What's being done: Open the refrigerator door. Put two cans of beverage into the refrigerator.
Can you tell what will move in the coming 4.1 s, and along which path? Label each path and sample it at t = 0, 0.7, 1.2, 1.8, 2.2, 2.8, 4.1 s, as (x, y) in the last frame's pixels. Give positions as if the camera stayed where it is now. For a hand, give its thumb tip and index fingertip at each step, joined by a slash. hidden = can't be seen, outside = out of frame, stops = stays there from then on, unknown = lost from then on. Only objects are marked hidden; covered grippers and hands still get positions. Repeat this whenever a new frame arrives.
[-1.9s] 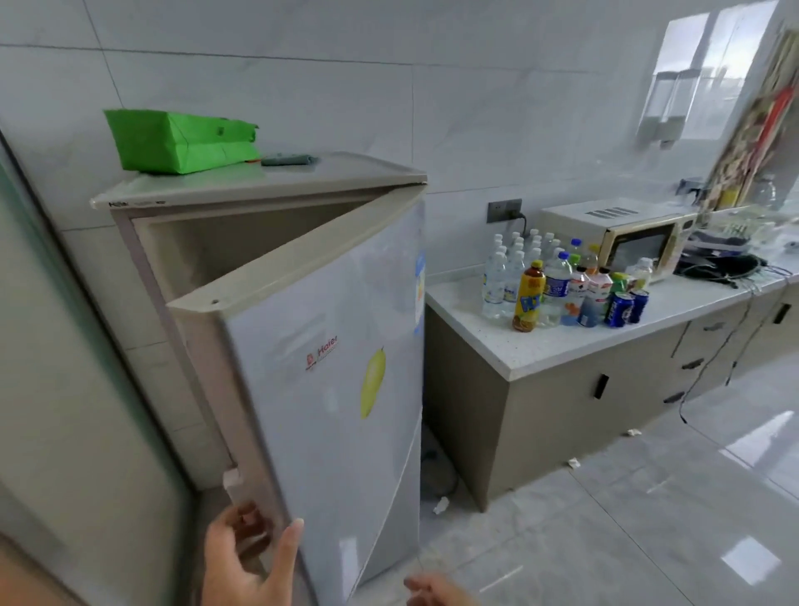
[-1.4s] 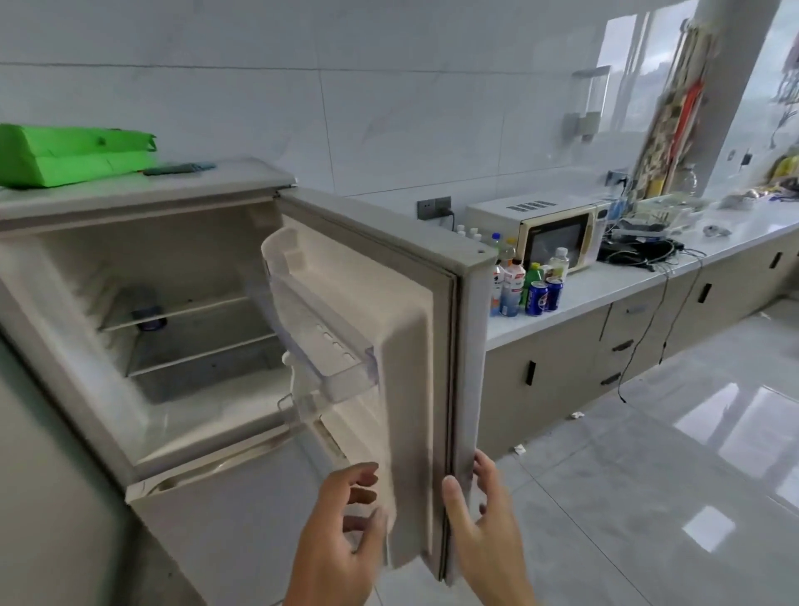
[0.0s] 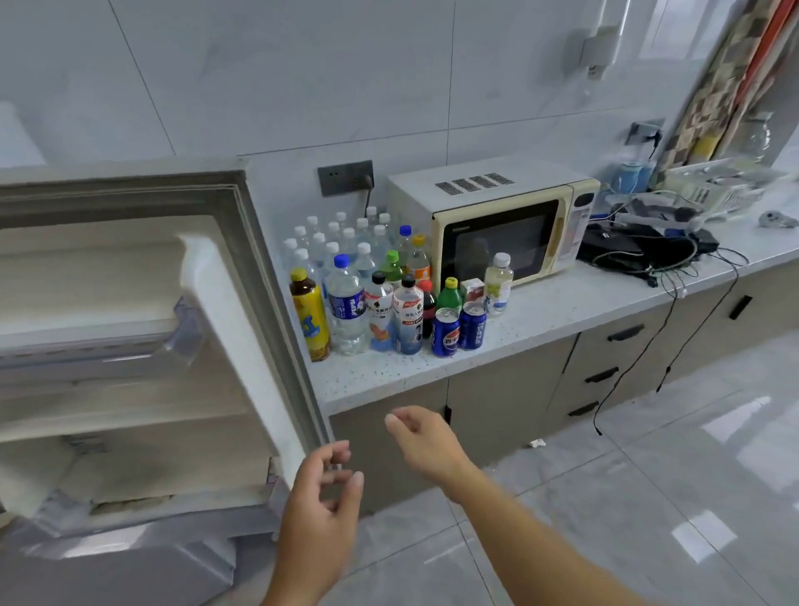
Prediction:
blue Pepsi can: (446, 332) (446, 332) (444, 330) (432, 399) (362, 563) outside outside
blue Pepsi can: (473, 326) (473, 326) (474, 317) (470, 353) (390, 465) outside outside
left hand: (356, 478)/(352, 453) (466, 341)/(432, 325) (465, 335)/(438, 323) (454, 399)/(425, 389) (387, 543)/(340, 552) outside outside
right hand: (389, 415)/(392, 410) (486, 332)/(499, 318) (462, 333)/(470, 307) (463, 375)/(462, 343) (392, 502)/(371, 456) outside outside

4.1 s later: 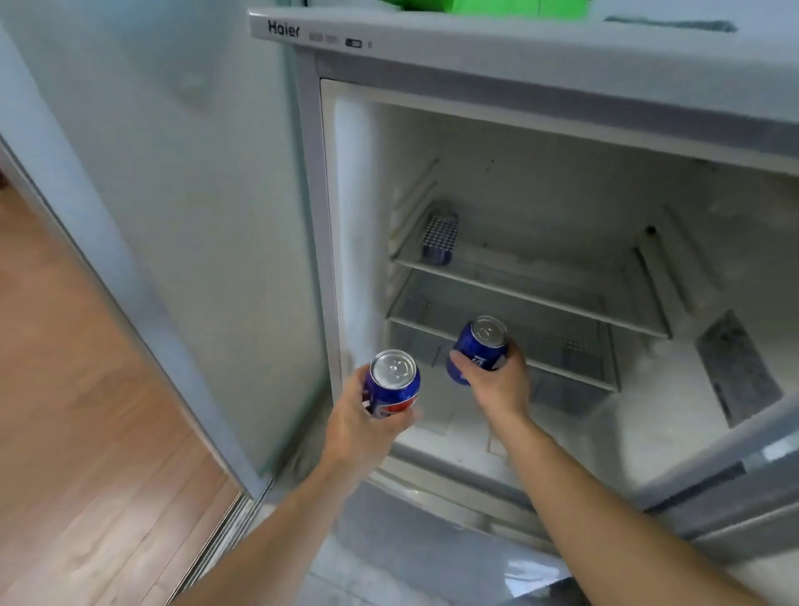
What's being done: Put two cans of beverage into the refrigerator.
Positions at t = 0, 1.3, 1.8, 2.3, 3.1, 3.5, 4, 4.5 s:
blue Pepsi can: (392, 385) (407, 317) (431, 282) (417, 281) (420, 278) (420, 278) hidden hidden
blue Pepsi can: (478, 350) (432, 249) (432, 249) (432, 249) (432, 249) (432, 249) hidden hidden
left hand: (423, 416)/(390, 371) (433, 338)/(401, 312) (445, 295)/(424, 271) (397, 339)/(397, 331) (382, 401)/(391, 406) (499, 519)/(490, 542) outside outside
right hand: (449, 354)/(485, 334) (439, 298)/(433, 288) (426, 337)/(434, 297) (416, 297)/(432, 285) (439, 399)/(438, 393) outside unknown

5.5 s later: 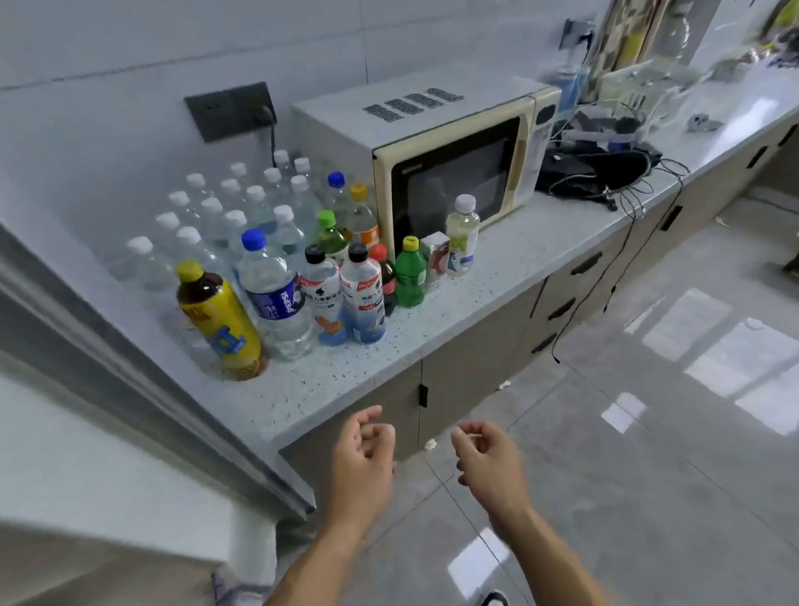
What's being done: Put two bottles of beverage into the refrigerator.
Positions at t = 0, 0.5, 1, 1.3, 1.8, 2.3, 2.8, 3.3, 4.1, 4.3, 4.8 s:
black-capped bottle with orange fruit label: (325, 297) (325, 297) (331, 301) (335, 312) (343, 367) (343, 373) (364, 457) outside outside outside outside
black-capped bottle with blue and white label: (363, 295) (363, 295) (361, 296) (377, 298) (402, 338) (399, 340) (408, 391) (379, 570) outside outside outside
left hand: (389, 424)/(383, 407) (355, 330)/(343, 312) (331, 261)/(319, 239) (352, 292)/(335, 293) (381, 369)/(371, 395) (353, 352)/(372, 377) (375, 450)/(390, 463) outside outside outside outside
right hand: (455, 430)/(451, 436) (419, 317)/(423, 308) (348, 267)/(353, 253) (380, 267)/(403, 256) (441, 321)/(453, 330) (416, 321)/(416, 339) (429, 377)/(427, 385) (390, 578)/(397, 576) outside outside outside

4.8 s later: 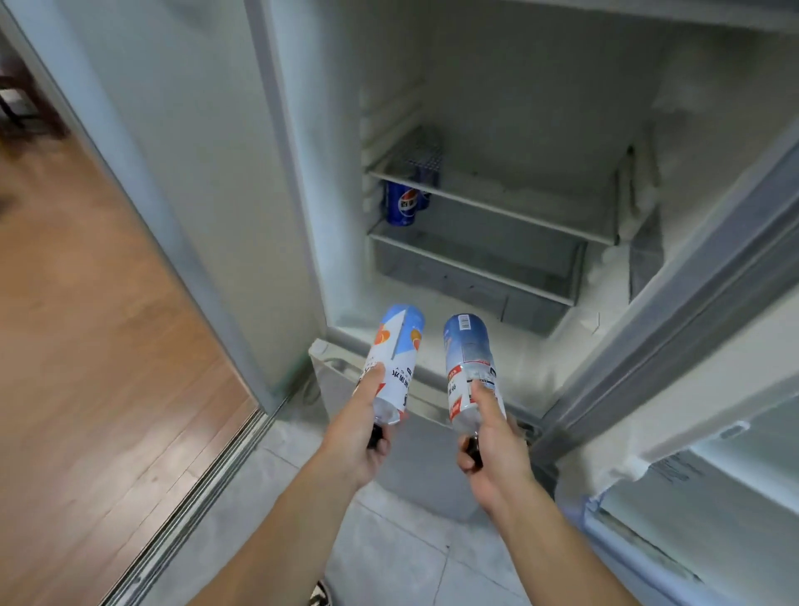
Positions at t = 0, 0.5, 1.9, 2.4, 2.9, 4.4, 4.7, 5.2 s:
black-capped bottle with orange fruit label: (392, 365) (374, 280) (416, 204) (424, 188) (431, 172) (425, 203) hidden hidden
black-capped bottle with blue and white label: (471, 375) (449, 318) (449, 231) (461, 209) (468, 199) (465, 214) (465, 214) hidden
left hand: (384, 366)/(397, 389) (379, 292)/(384, 317) (417, 261)/(417, 224) (419, 234)/(426, 206) (425, 230)/(435, 200) (403, 441)/(419, 424) (409, 527)/(422, 509) (342, 597)/(352, 582)
right hand: (470, 385)/(471, 400) (446, 330)/(449, 345) (421, 269)/(460, 243) (445, 245)/(475, 217) (451, 240)/(471, 222) (478, 521)/(492, 514) outside outside

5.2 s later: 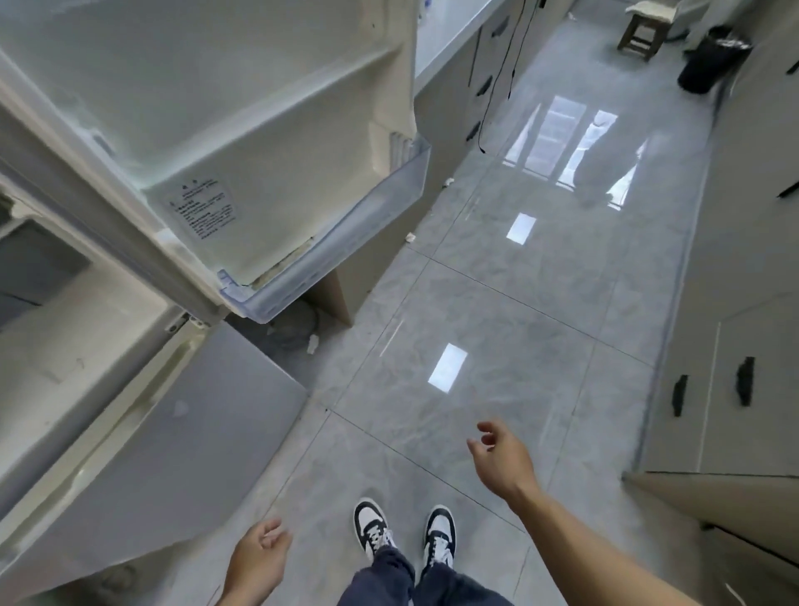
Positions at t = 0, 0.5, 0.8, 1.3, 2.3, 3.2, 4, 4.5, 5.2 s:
yellow iced tea bottle: hidden hidden hidden hidden (281, 38) (281, 38) (298, 28) (344, 36) (364, 53)
large clear Pepsi bottle with blue cap: hidden hidden hidden (322, 6) (322, 6) (322, 6) outside outside outside
left hand: (289, 538)/(284, 526) (346, 431)/(344, 425) (398, 366)/(395, 364) (428, 310)/(425, 313) (440, 195)/(436, 202) (322, 11)/(290, 30) outside (367, 1)/outside (389, 15)/(351, 22)
right hand: (470, 439)/(477, 428) (542, 492)/(549, 492) (582, 476)/(585, 482) (599, 306)/(598, 313) (520, 170)/(526, 174) outside (342, 9)/outside outside outside

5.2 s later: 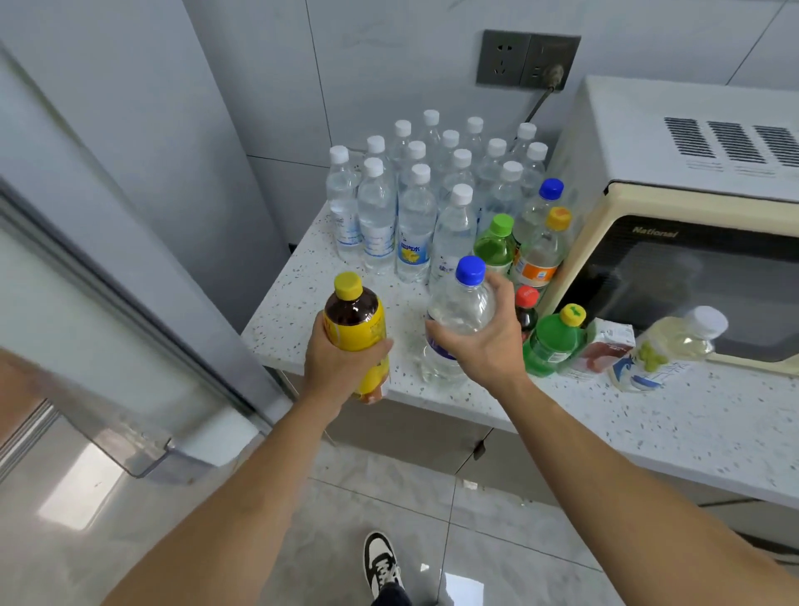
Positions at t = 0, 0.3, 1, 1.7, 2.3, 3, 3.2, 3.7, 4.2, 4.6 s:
yellow iced tea bottle: (356, 335) (334, 448) outside outside outside outside outside outside outside outside
large clear Pepsi bottle with blue cap: (458, 322) (462, 410) outside outside outside outside outside outside outside outside
left hand: (393, 342)/(353, 303) (370, 461)/(334, 420) outside outside outside outside outside outside outside outside
right hand: (430, 323)/(476, 274) (433, 412)/(470, 349) outside/(66, 553) outside outside outside outside outside/(5, 167) outside/(1, 177) outside/(1, 219)

